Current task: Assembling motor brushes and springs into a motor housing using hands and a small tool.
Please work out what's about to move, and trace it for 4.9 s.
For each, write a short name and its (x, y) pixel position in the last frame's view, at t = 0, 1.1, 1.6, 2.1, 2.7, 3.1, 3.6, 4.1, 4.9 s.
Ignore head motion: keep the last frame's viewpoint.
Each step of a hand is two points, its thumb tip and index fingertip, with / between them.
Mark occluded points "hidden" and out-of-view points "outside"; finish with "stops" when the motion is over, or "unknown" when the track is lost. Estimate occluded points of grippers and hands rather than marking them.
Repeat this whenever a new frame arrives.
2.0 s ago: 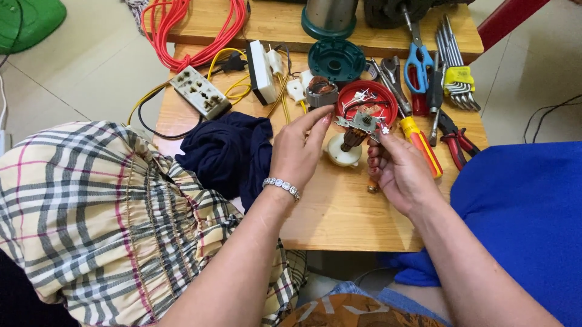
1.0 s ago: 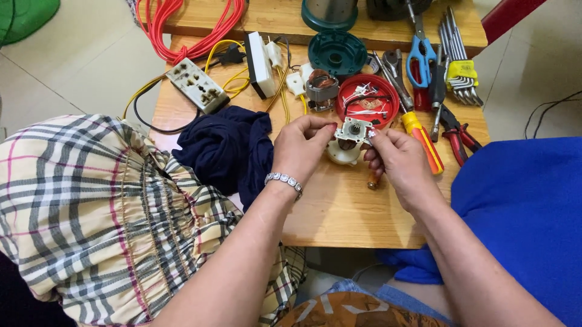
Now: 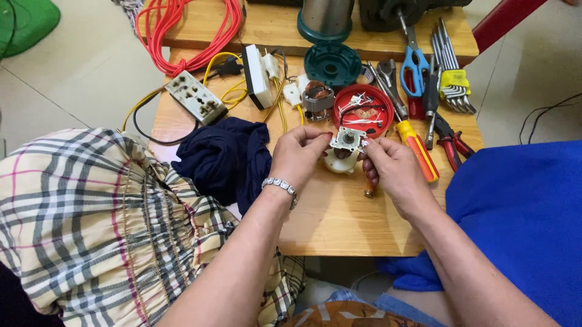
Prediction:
motor rotor with metal bracket: (346, 144) (354, 140) (357, 133) (367, 122) (363, 127) (365, 138) (361, 142) (362, 141) (373, 136)
round white plastic end cap: (340, 160) (340, 160) (342, 152) (343, 135) (336, 131) (335, 137) (332, 141) (335, 143) (323, 132)
left hand: (328, 141)/(328, 137) (323, 136)/(326, 136) (346, 173)/(330, 138) (358, 150)/(335, 120) (325, 120)/(333, 128) (333, 125)/(331, 124) (324, 119)/(329, 136) (333, 128)/(331, 126) (313, 116)/(314, 119)
right hand: (366, 139)/(362, 157) (375, 137)/(368, 152) (377, 140)/(371, 153) (387, 128)/(389, 140) (379, 141)/(373, 109) (358, 148)/(366, 129) (351, 157)/(363, 129) (352, 154)/(365, 130) (363, 149)/(377, 126)

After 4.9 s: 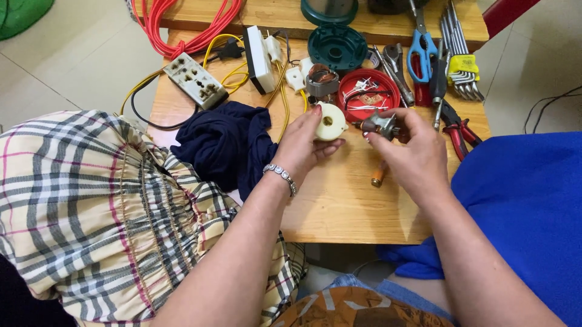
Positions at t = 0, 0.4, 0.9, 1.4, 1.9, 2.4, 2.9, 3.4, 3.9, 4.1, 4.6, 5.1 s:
motor rotor with metal bracket: (379, 126) (375, 133) (370, 139) (367, 141) (366, 141) (371, 145) (361, 140) (370, 130) (398, 130) (409, 124) (383, 131) (376, 130)
round white plastic end cap: (328, 122) (330, 127) (327, 136) (326, 137) (326, 137) (326, 138) (343, 145) (346, 146) stops
left hand: (317, 106)/(318, 110) (327, 120)/(323, 113) (322, 127)/(317, 114) (314, 122)/(314, 114) (317, 122)/(314, 117) (316, 122)/(317, 120) (337, 139)/(342, 136) (334, 139)/(340, 133) (341, 146)/(345, 138) (342, 149)/(346, 139) (370, 148)/(356, 108) (366, 146)/(362, 119)
right hand: (368, 140)/(383, 116) (369, 141)/(386, 118) (362, 142)/(372, 128) (391, 125)/(385, 131) (410, 117)/(395, 125) (386, 136)/(385, 134) (370, 127)/(365, 125) (379, 126)/(374, 122) (380, 141)/(387, 135) (390, 135)/(394, 128) (378, 137)/(378, 133) (377, 138)/(378, 128)

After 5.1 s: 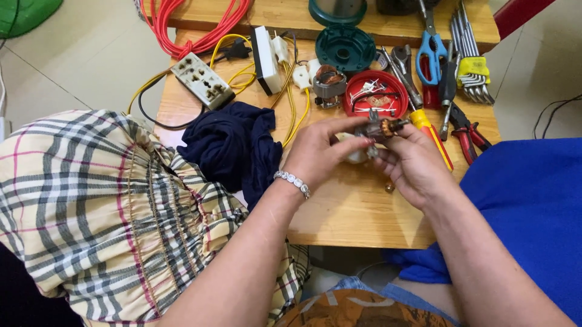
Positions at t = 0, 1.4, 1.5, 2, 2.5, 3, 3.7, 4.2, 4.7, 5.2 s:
motor rotor with metal bracket: (381, 130) (366, 137) (365, 137) (360, 136) (360, 136) (359, 138) (361, 135) (358, 134) (364, 135) (365, 123)
round white plastic end cap: (356, 151) (348, 147) (348, 148) (348, 150) (350, 150) (349, 150) (350, 148) (349, 149) (353, 146) (343, 118)
left hand: (370, 146)/(367, 119) (356, 169)/(347, 131) (355, 169)/(346, 131) (354, 169)/(343, 135) (355, 169)/(346, 130) (354, 169)/(345, 130) (356, 168)/(346, 128) (353, 165)/(343, 131) (357, 163)/(349, 126) (358, 143)/(342, 95)
right hand: (382, 138)/(383, 128) (367, 146)/(371, 116) (367, 147)/(368, 117) (365, 148)/(361, 117) (367, 146)/(362, 116) (366, 147)/(365, 123) (367, 145)/(364, 122) (363, 147)/(360, 124) (369, 145)/(370, 121) (369, 137)/(379, 116)

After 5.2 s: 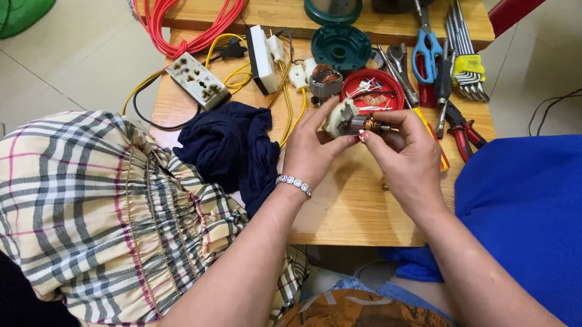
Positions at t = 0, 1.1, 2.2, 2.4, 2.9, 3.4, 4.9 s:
motor rotor with metal bracket: (361, 124) (352, 132) (352, 134) (346, 132) (342, 130) (342, 132) (348, 131)
left hand: (355, 143)/(339, 96) (336, 139)/(328, 103) (320, 114)/(329, 101) (322, 114)/(332, 102) (320, 109)/(333, 101) (324, 112)/(335, 102) (342, 142)/(331, 104)
right hand: (365, 137)/(376, 116) (351, 146)/(357, 118) (351, 146)/(354, 125) (353, 147)/(345, 126) (351, 147)/(344, 126) (350, 148)/(343, 125) (349, 143)/(347, 122)

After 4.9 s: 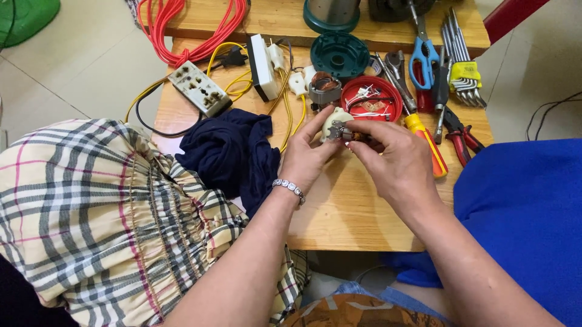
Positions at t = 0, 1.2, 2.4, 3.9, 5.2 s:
motor rotor with metal bracket: (346, 134) (350, 133) (358, 131) (357, 127) (346, 130)
round white plastic end cap: (336, 125) (336, 123) (334, 123) (341, 127) (335, 138)
left hand: (341, 145)/(330, 107) (332, 142)/(330, 105) (336, 142)/(327, 99) (334, 136)/(331, 110) (317, 129)/(318, 117)
right hand: (348, 145)/(345, 125) (351, 148)/(352, 122) (355, 147)/(359, 121) (352, 144)/(368, 109) (337, 157)/(356, 129)

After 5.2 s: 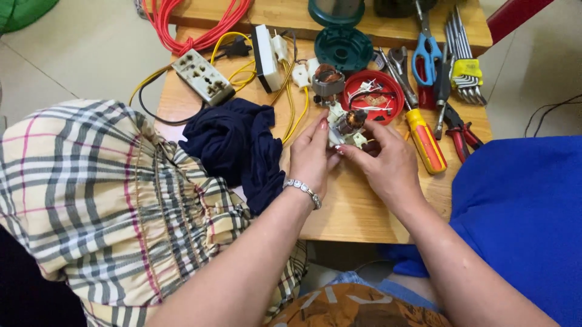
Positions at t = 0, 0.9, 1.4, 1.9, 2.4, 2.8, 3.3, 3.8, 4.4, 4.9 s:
left hand: (323, 122)/(324, 110) (324, 115)/(327, 107) (326, 114)/(332, 104) (327, 114)/(332, 97) (325, 116)/(332, 98) (324, 118)/(330, 104) (322, 112)/(324, 117) (328, 115)/(324, 117) (337, 119)/(330, 110) (331, 120)/(338, 113)
right hand: (341, 150)/(361, 123) (361, 141)/(364, 119) (367, 136)/(363, 126) (369, 134)/(365, 125) (372, 134)/(366, 122) (369, 136)/(362, 124) (358, 146)/(356, 133) (356, 146)/(357, 136) (346, 146)/(366, 106) (349, 146)/(366, 110)

